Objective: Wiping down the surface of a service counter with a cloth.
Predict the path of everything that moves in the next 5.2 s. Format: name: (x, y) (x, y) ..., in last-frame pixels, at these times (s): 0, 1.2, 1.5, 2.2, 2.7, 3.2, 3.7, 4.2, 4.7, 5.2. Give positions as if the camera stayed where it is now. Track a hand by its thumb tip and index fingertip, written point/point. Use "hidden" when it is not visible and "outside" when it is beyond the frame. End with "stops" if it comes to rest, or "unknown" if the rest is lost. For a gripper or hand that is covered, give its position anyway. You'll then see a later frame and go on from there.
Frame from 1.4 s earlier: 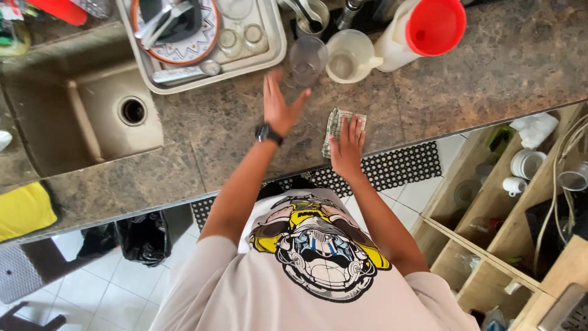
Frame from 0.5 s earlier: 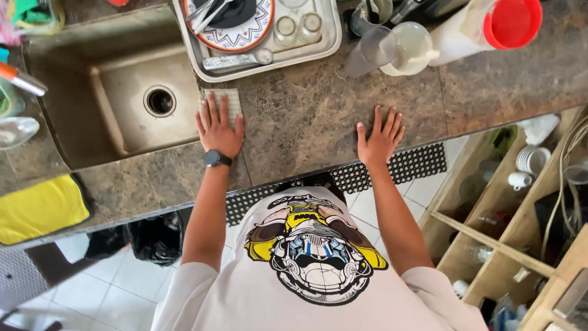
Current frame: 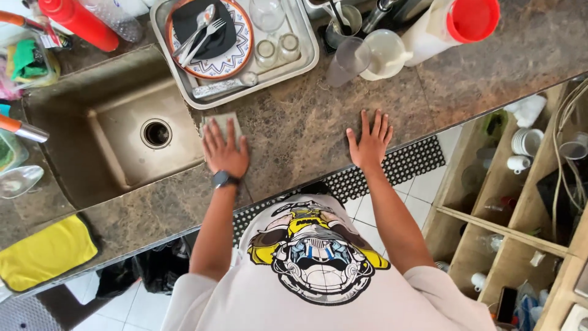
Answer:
folded pale checked cloth: (221, 134) (226, 128) (257, 146) (207, 129) (249, 127) (290, 101) (214, 130) (286, 146) (300, 134) (300, 97)
left hand: (247, 137)/(234, 119) (251, 133)/(237, 113) (276, 155)/(271, 133) (231, 132)/(215, 113) (270, 131)/(259, 111) (311, 109)/(299, 87) (238, 133)/(223, 116) (300, 160)/(302, 137) (311, 146)/(310, 123) (317, 107)/(313, 84)

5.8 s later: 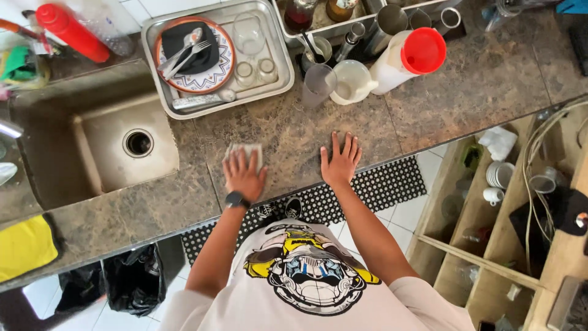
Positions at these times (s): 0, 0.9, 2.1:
folded pale checked cloth: (243, 161) (224, 157) (219, 169)
left hand: (267, 167)/(256, 150) (247, 159)/(234, 141) (240, 177)/(234, 155)

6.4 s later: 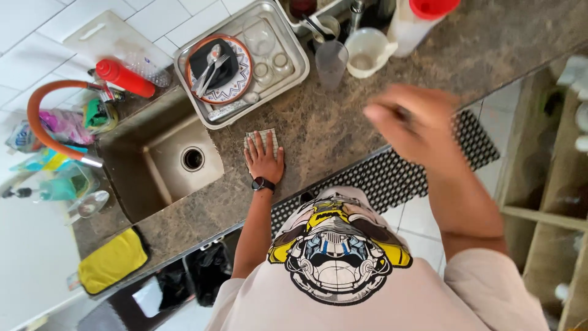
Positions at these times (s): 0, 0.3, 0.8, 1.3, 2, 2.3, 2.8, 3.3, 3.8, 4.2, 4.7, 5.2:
folded pale checked cloth: (262, 145) (252, 145) (316, 139) (290, 138) (258, 152) (315, 138) (259, 147) (287, 155) (333, 122) (258, 138) (354, 114) (262, 137)
left hand: (282, 148)/(270, 131) (276, 144)/(258, 132) (335, 148)/(331, 127) (308, 143)/(297, 133) (280, 152)/(264, 138) (330, 146)/(324, 125) (279, 142)/(262, 131) (306, 159)/(295, 139) (349, 132)/(346, 111) (274, 136)/(259, 124) (369, 125)/(373, 103) (282, 133)/(267, 119)
right hand: (366, 106)/(374, 127) (394, 112)/(413, 102) (394, 120)/(411, 101) stops

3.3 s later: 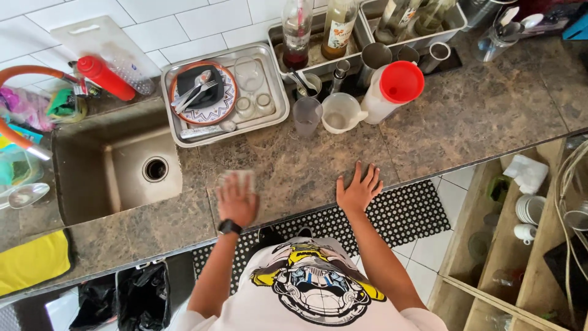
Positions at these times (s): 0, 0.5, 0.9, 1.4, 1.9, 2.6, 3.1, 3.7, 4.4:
folded pale checked cloth: (237, 186) (287, 165) (215, 164) (307, 163) (219, 164) (215, 179) (265, 196) (227, 185) (250, 162)
left hand: (254, 193)/(248, 172) (300, 177)/(300, 158) (231, 165)/(220, 151) (318, 175)/(324, 156) (239, 164)/(228, 149) (233, 184)/(224, 166) (279, 209)/(280, 189) (248, 192)/(239, 173) (272, 174)/(263, 152)

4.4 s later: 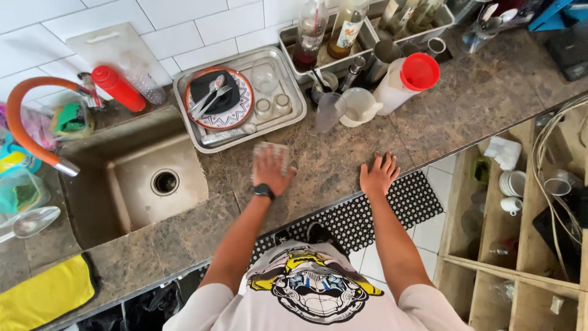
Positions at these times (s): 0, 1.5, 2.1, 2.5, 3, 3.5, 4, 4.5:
folded pale checked cloth: (270, 159) (296, 139) (255, 188) (265, 155) (285, 186) (280, 149) (275, 184) (281, 159)
left hand: (294, 168)/(282, 148) (317, 142)/(310, 125) (276, 197)/(269, 178) (287, 161)/(276, 142) (301, 201)/(303, 180) (300, 155)/(292, 138) (291, 200)/(291, 180) (298, 169)/(297, 149)

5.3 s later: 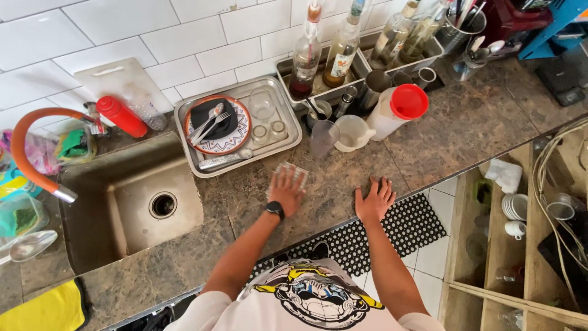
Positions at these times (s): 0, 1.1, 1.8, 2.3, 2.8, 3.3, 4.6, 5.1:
folded pale checked cloth: (288, 180) (279, 205) (250, 186) (240, 185) (248, 185) (275, 178) (361, 175) (403, 163)
left hand: (305, 189)/(304, 171) (296, 214)/(298, 195) (267, 193)/(263, 175) (257, 185)/(252, 168) (268, 190)/(260, 173) (290, 186)/(286, 167) (358, 180)/(354, 167) (316, 197)/(299, 180)
right hand: (358, 187)/(371, 178) (359, 188)/(372, 179) (358, 189)/(371, 180) (358, 189)/(371, 180) (357, 188)/(370, 178) (359, 185)/(372, 175) (366, 184)/(378, 168) (394, 172)/(401, 158)

